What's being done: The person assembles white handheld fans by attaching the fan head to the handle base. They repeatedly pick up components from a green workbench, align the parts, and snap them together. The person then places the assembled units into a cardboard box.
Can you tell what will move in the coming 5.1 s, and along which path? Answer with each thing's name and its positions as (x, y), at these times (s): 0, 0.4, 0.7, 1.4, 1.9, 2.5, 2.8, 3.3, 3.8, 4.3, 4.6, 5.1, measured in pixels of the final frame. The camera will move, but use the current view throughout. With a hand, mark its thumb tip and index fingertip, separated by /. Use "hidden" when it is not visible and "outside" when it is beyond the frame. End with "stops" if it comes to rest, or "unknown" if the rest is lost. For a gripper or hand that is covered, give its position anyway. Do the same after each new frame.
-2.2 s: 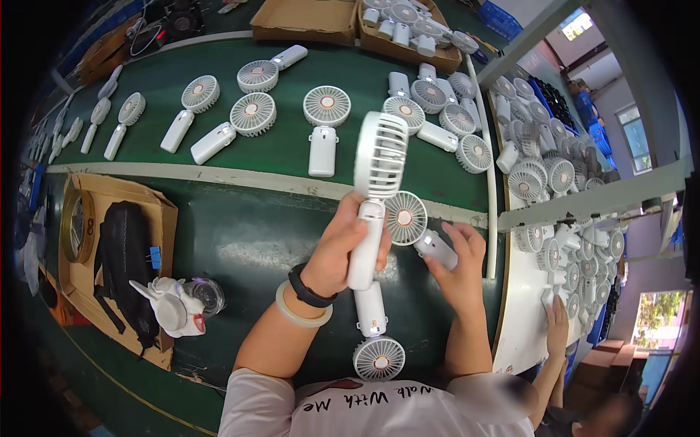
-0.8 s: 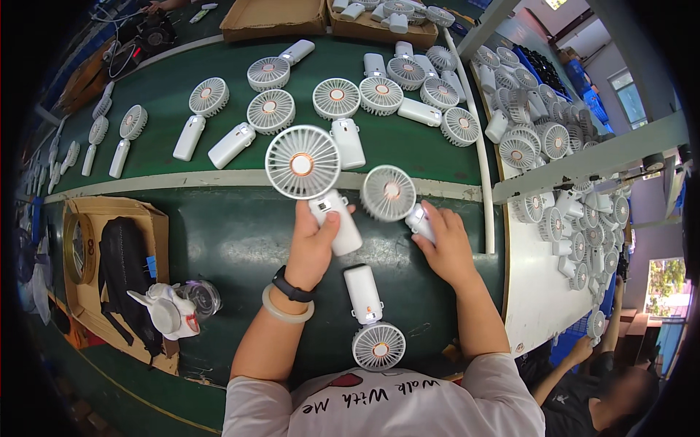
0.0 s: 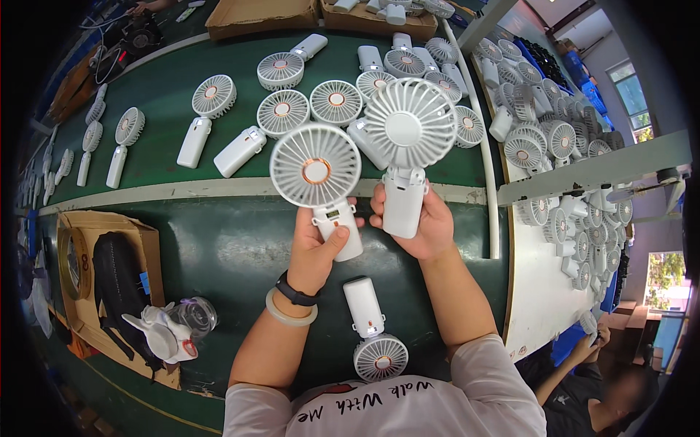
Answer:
white handheld fan: (323, 188) (294, 192) (298, 199) (303, 200) (287, 192) (280, 195) (281, 198) (284, 205) (278, 205) (281, 199) (280, 204) (340, 211)
white handheld fan: (408, 151) (386, 171) (384, 172) (387, 175) (322, 167) (317, 170) (318, 174) (323, 176) (315, 176) (315, 174) (315, 177) (367, 170)
white handheld fan: (346, 116) (346, 116) (346, 116) (346, 116) (377, 124) (421, 155) (401, 164) (397, 165) (391, 173) (531, 223) (490, 189) (370, 129)
left hand: (348, 227)/(330, 189) (347, 236)/(333, 208) (351, 251)/(340, 216) (349, 257)/(334, 185) (334, 247)/(324, 191) (312, 253)/(317, 190) (314, 258)/(321, 191) (325, 263)/(325, 191) (324, 262)/(323, 194) (326, 255)/(327, 188) (325, 257)/(325, 189) (379, 268)/(366, 204)
right hand: (426, 175)/(386, 169) (380, 211)/(380, 176) (380, 209)/(379, 174) (379, 212)/(382, 175) (396, 148)/(403, 116) (435, 187)/(400, 165) (389, 204)/(386, 175) (384, 206)/(385, 173) (384, 219)/(385, 177) (478, 288)/(471, 213) (445, 243)/(442, 192) (359, 257)/(364, 186)

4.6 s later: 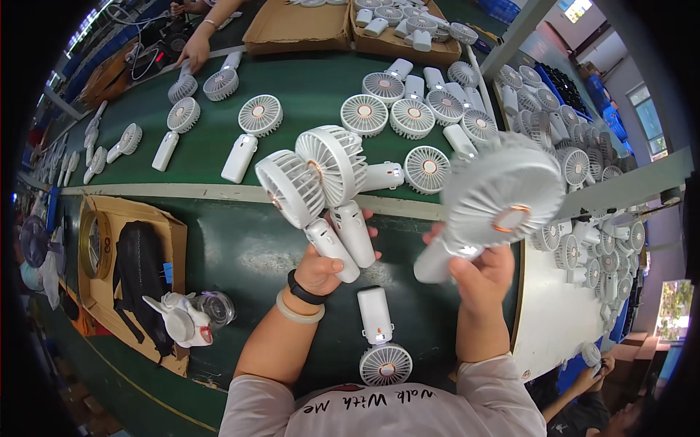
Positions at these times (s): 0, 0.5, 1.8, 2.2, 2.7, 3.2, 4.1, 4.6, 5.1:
white handheld fan: (306, 213) (359, 224) (556, 305) (560, 299) stops
white handheld fan: (340, 191) (385, 189) (566, 300) (570, 298) stops
white handheld fan: (382, 344) (382, 344) (382, 344) (382, 344) (381, 332) (415, 220) (313, 175) (347, 233) (356, 237)
white handheld fan: (492, 210) (392, 152) (577, 292) (582, 294) (589, 297) (589, 297) (589, 297) hidden hidden
white handheld fan: (358, 121) (358, 121) (272, 264) (255, 278) (225, 252) stops
white handheld fan: (411, 172) (411, 172) (343, 274) (316, 267) (298, 248) (253, 229) stops
white handheld fan: (466, 151) (466, 151) (466, 151) (466, 151) (466, 151) (466, 151) (428, 252) (424, 252) (438, 204)
left hand: (343, 265)/(349, 203) (392, 281)/(384, 221) (313, 310)/(287, 291) (303, 308)/(274, 295) (323, 291)/(314, 269) (405, 271)/(413, 246) (287, 202)/(323, 183) (366, 270)/(355, 242) (367, 269)/(361, 235)
right hand: (452, 258)/(453, 212) (374, 267)/(384, 204) (539, 331)/(561, 312) (526, 302)/(547, 279) (396, 306)/(378, 293) (413, 256)/(411, 225) (425, 284)/(416, 276) (432, 295)/(443, 261) (433, 268)/(424, 226)

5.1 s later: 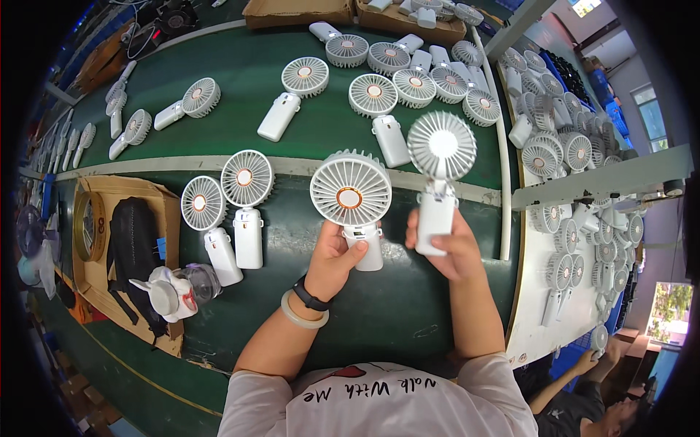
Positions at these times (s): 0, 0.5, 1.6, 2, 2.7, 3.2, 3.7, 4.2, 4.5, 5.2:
white handheld fan: (354, 208) (347, 206) (309, 202) (301, 206) (310, 207) (314, 204) (313, 208) (311, 207) (313, 208) (314, 213)
white handheld fan: (440, 175) (405, 165) (390, 178) (398, 179) (402, 177) (350, 192) stops
white handheld fan: (380, 111) (380, 111) (380, 111) (380, 111) (380, 111) (443, 140) (419, 173) (410, 181) stops
left hand: (365, 240)/(360, 206) (361, 240)/(352, 205) (360, 247)/(349, 227) (354, 248)/(339, 226) (354, 254)/(347, 197) (321, 265)/(349, 205) (325, 267)/(346, 202) (328, 266)/(344, 203) (335, 267)/(344, 204) (349, 271)/(354, 211)
right hand: (434, 241)/(424, 198) (414, 206)/(393, 182) (389, 210)/(385, 186) (390, 211)/(389, 183) (389, 209)/(389, 183) (456, 138)/(443, 123) (455, 199)/(408, 194) (409, 213)/(398, 192) (402, 212)/(399, 191) (399, 214)/(397, 193)

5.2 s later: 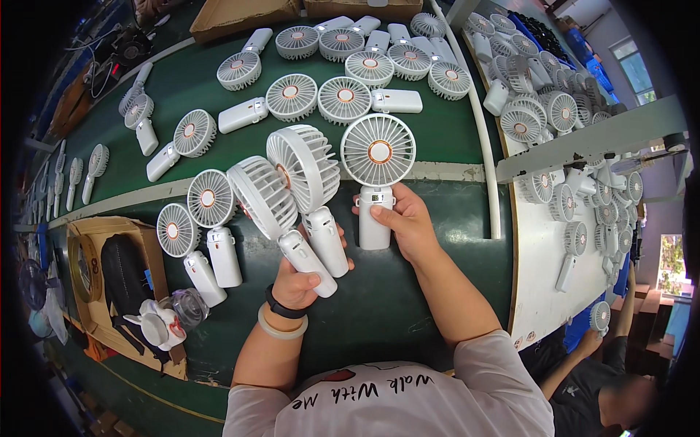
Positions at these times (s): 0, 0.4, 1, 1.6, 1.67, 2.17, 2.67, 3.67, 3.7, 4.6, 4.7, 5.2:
white handheld fan: (279, 223) (341, 241) (450, 185) (454, 192) (452, 195) (546, 271) (571, 226) hidden hidden hidden hidden hidden
white handheld fan: (311, 194) (343, 189) (420, 163) (423, 167) (420, 169) (534, 244) (591, 223) hidden hidden hidden hidden hidden
white handheld fan: (377, 174) (308, 152) (401, 156) (436, 170) (435, 175) (534, 246) hidden hidden hidden hidden hidden hidden
white handheld fan: (273, 104) (273, 104) (273, 104) (317, 105) (307, 110) (343, 207) (334, 217) (276, 205) (276, 206) (295, 214) (296, 214) (290, 207)
white handheld fan: (184, 143) (184, 143) (184, 143) (184, 143) (184, 143) (184, 143) (184, 143) (184, 143) (184, 143) (371, 238) (380, 237) (281, 163)
left hand: (321, 279)/(323, 212) (370, 282)/(361, 229) (340, 201)/(348, 181) (295, 136)/(283, 112) (295, 151)/(287, 131) (311, 235)/(347, 224) (329, 256)/(344, 224) (321, 239)/(319, 211) (318, 241)/(317, 211) (328, 243)/(325, 209) (328, 244)/(325, 212) (315, 236)/(309, 206)
right hand: (371, 209)/(368, 185) (341, 289)/(340, 215) (466, 207)/(403, 170) (470, 220)/(402, 181) (470, 225)/(400, 183) (532, 302)/(523, 248) (576, 238)/(585, 239) (290, 69)/(292, 40) (270, 104)/(267, 66) (432, 264)/(438, 232) (431, 259)/(449, 221) (423, 167)/(364, 161)

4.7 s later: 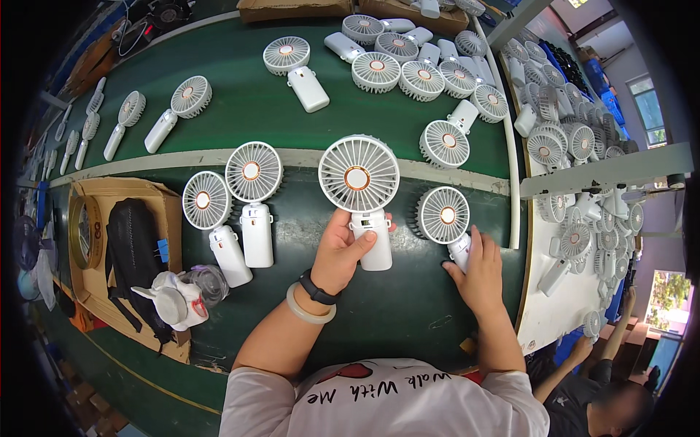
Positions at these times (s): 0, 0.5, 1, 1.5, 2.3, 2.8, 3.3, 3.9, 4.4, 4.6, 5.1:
white handheld fan: (451, 134) (451, 134) (451, 134) (451, 134) (450, 142) (435, 163) (427, 170) (419, 175) (375, 171) (371, 170) (402, 141)
white handheld fan: (363, 197) (353, 191) (356, 188) (345, 192) (334, 198) (332, 196) (329, 197) (336, 201) (320, 199) (317, 200) (429, 222)
white handheld fan: (451, 227) (456, 147) (446, 151) (452, 156) (387, 176) (383, 177) (378, 173) (385, 176) (365, 181) (362, 182) (448, 168)
left hand: (375, 233)/(372, 202) (362, 224)/(356, 194) (366, 245)/(366, 228) (373, 257)/(368, 226) (359, 268)/(366, 201) (357, 260)/(360, 193) (368, 257)/(364, 204) (378, 259)/(367, 207) (325, 265)/(370, 211) (331, 266)/(366, 211) (420, 267)/(400, 209)
right hand: (456, 260)/(479, 226) (473, 173)/(422, 158) (425, 187)/(415, 168) (415, 191)/(413, 166) (471, 141)/(457, 127) (474, 180)/(420, 171) (427, 201)/(412, 180) (413, 207)/(412, 175) (388, 239)/(401, 197) (388, 226)/(396, 207) (410, 256)/(398, 194)

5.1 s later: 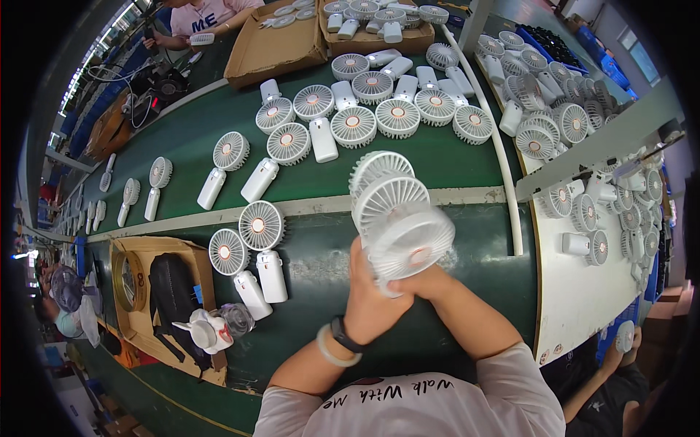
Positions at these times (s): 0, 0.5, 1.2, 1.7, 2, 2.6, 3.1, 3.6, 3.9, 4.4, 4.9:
white handheld fan: (381, 177) (440, 198) hidden hidden hidden hidden hidden hidden hidden hidden hidden
white handheld fan: (405, 249) (494, 224) (601, 288) hidden hidden hidden hidden hidden hidden hidden hidden
white handheld fan: (390, 204) (463, 206) hidden hidden hidden hidden hidden hidden hidden hidden hidden
white handheld fan: (317, 117) (317, 117) (317, 117) (317, 117) (317, 117) (337, 144) (361, 260) (375, 293) stops
white handheld fan: (278, 156) (278, 151) (340, 216) (366, 303) (405, 352) stops
white handheld fan: (223, 165) (223, 165) (223, 165) (223, 165) (223, 165) (223, 165) (223, 165) (309, 146) (343, 175) (344, 267) (342, 260)
white handheld fan: (400, 107) (400, 107) (400, 107) (400, 107) (402, 109) (461, 282) (470, 311) stops
white handheld fan: (432, 96) (432, 96) (432, 96) (432, 96) (432, 96) (432, 96) (448, 122) (473, 219) (484, 263) stops
white handheld fan: (350, 116) (350, 116) (350, 116) (350, 116) (350, 116) (350, 116) (350, 116) (350, 116) (350, 116) (415, 119) (401, 229)
white handheld fan: (273, 107) (273, 107) (273, 107) (273, 107) (273, 107) (273, 107) (273, 107) (273, 107) (273, 107) (273, 107) (370, 82)
left hand: (415, 289)/(386, 240) (275, 178)/(255, 161) (314, 243)/(351, 221) (347, 336)/(346, 305) (356, 190)/(327, 158) (346, 197)/(336, 155) (357, 313)/(355, 282) (303, 176)/(283, 158) (328, 207)/(314, 179) (335, 298)/(319, 278) (375, 108)/(342, 74)
right hand: (394, 282)/(384, 226) (514, 236)/(433, 195) (596, 286)/(597, 282) (472, 211)/(480, 176) (393, 143)/(390, 102) (469, 323)/(444, 298) (433, 151)/(448, 118) (465, 263)/(472, 218) (494, 288)/(486, 254) (415, 148)/(435, 117) (420, 269)/(423, 219)

